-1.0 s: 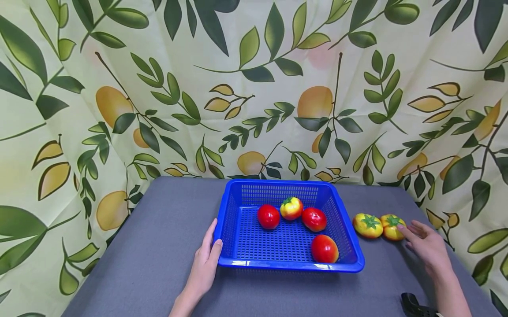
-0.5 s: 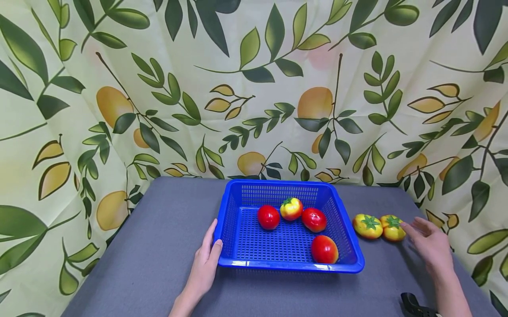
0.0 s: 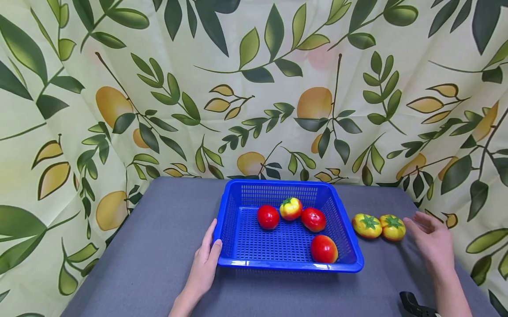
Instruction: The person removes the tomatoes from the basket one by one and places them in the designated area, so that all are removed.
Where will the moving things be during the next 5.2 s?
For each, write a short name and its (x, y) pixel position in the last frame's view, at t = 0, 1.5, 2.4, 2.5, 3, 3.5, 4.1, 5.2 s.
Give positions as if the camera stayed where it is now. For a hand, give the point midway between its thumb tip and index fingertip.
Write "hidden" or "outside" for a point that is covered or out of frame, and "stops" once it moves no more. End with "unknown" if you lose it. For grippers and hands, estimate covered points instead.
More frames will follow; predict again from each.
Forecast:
red and yellow tomato: (324, 249) (324, 249) (324, 249) (324, 249) (319, 251) (313, 251) (307, 253) (303, 252)
right hand: (417, 217) (328, 223) (314, 227) (314, 229) (310, 239) (308, 235) (303, 242) (299, 249)

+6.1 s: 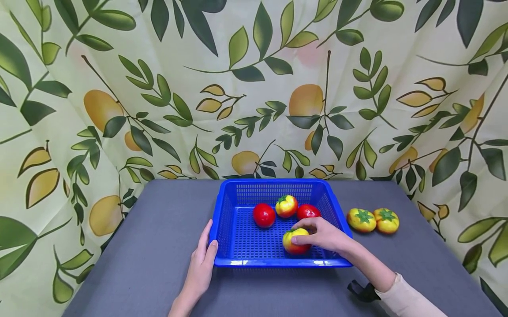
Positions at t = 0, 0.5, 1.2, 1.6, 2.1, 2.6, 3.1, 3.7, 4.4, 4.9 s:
red and yellow tomato: (297, 241) (297, 241) (298, 236) (298, 234) (302, 231) (327, 224) (367, 232) (411, 231) (420, 217) (416, 221)
right hand: (295, 237) (295, 236) (297, 232) (298, 230) (303, 226) (330, 220) (374, 229) (419, 230) (425, 216) (426, 220)

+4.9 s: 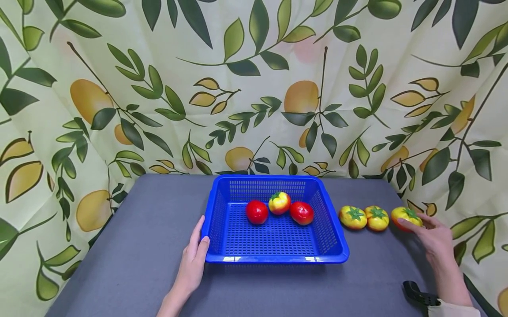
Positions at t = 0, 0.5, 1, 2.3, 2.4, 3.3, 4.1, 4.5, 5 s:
right hand: (415, 218) (412, 221) (412, 223) (410, 221) (411, 221) (412, 220) (413, 218) (413, 214) (407, 207)

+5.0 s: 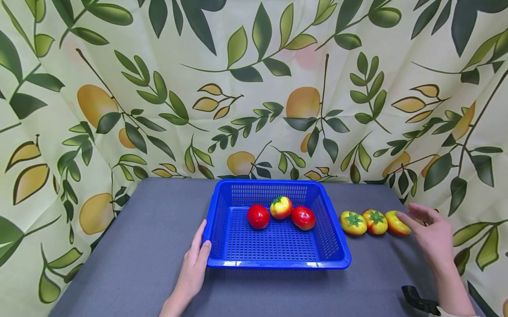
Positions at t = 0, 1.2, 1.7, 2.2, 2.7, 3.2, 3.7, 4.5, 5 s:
right hand: (409, 212) (351, 217) (331, 223) (302, 225) (272, 221) (266, 216) (262, 219) (266, 214) (260, 216)

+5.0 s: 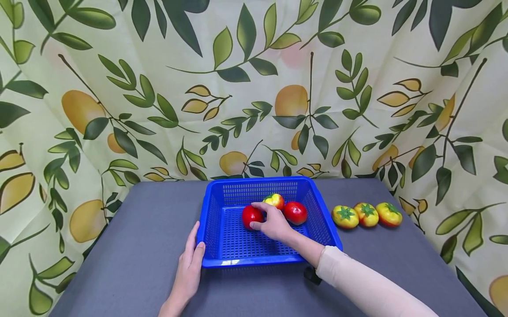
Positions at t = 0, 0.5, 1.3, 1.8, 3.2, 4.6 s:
red and yellow tomato: (252, 217) (251, 230) (247, 246) (243, 248) (244, 248) (269, 224)
right hand: (253, 215) (253, 220) (245, 234) (243, 239) (240, 243) (265, 224)

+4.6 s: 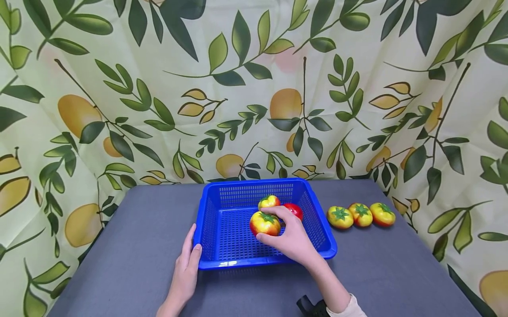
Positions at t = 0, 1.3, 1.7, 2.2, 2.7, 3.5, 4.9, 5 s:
red and yellow tomato: (265, 225) (328, 223) (349, 222) (356, 228) (357, 234) (355, 241) stops
right hand: (261, 224) (330, 220) (351, 218) (358, 224) (358, 231) stops

